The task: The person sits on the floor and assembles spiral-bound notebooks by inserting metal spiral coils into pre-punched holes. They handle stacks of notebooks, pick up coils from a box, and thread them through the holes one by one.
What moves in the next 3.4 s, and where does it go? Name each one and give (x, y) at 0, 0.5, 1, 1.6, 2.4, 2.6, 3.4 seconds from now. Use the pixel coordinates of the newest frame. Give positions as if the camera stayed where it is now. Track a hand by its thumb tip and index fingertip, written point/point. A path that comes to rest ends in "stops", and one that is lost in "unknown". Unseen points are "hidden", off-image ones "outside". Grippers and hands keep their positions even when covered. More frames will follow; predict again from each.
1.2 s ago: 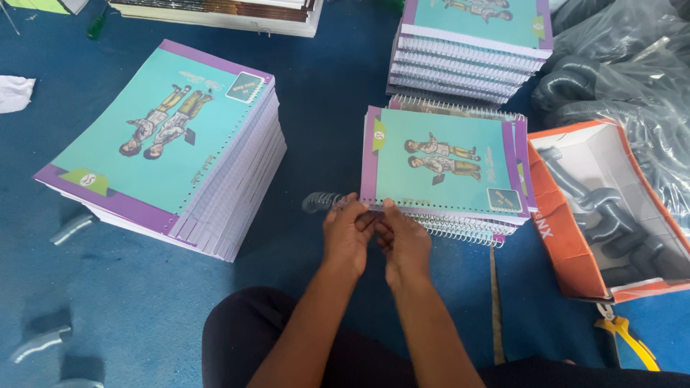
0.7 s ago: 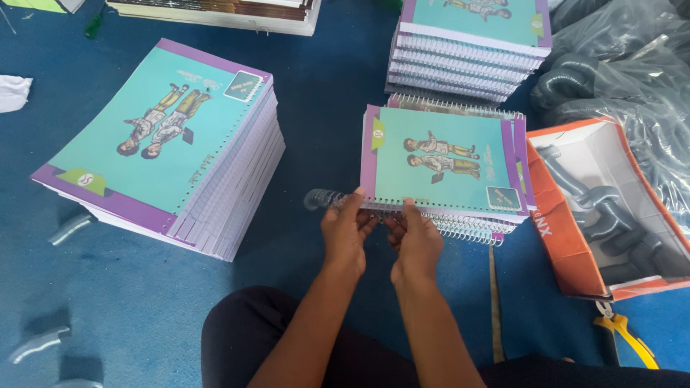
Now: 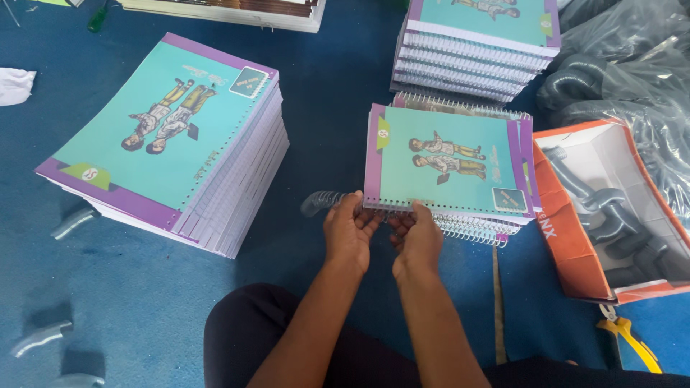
left hand: (356, 193)/(356, 195) (360, 196)/(349, 194) (350, 189)/(354, 194) (367, 186)/(360, 199) (370, 189)/(357, 197) (363, 188)/(358, 195) (369, 189)/(361, 199)
right hand: (419, 200)/(406, 204) (416, 188)/(400, 205) (401, 201)/(403, 204) (396, 207)/(401, 194) (423, 199)/(409, 199) (423, 199)/(408, 203) (400, 208)/(406, 199)

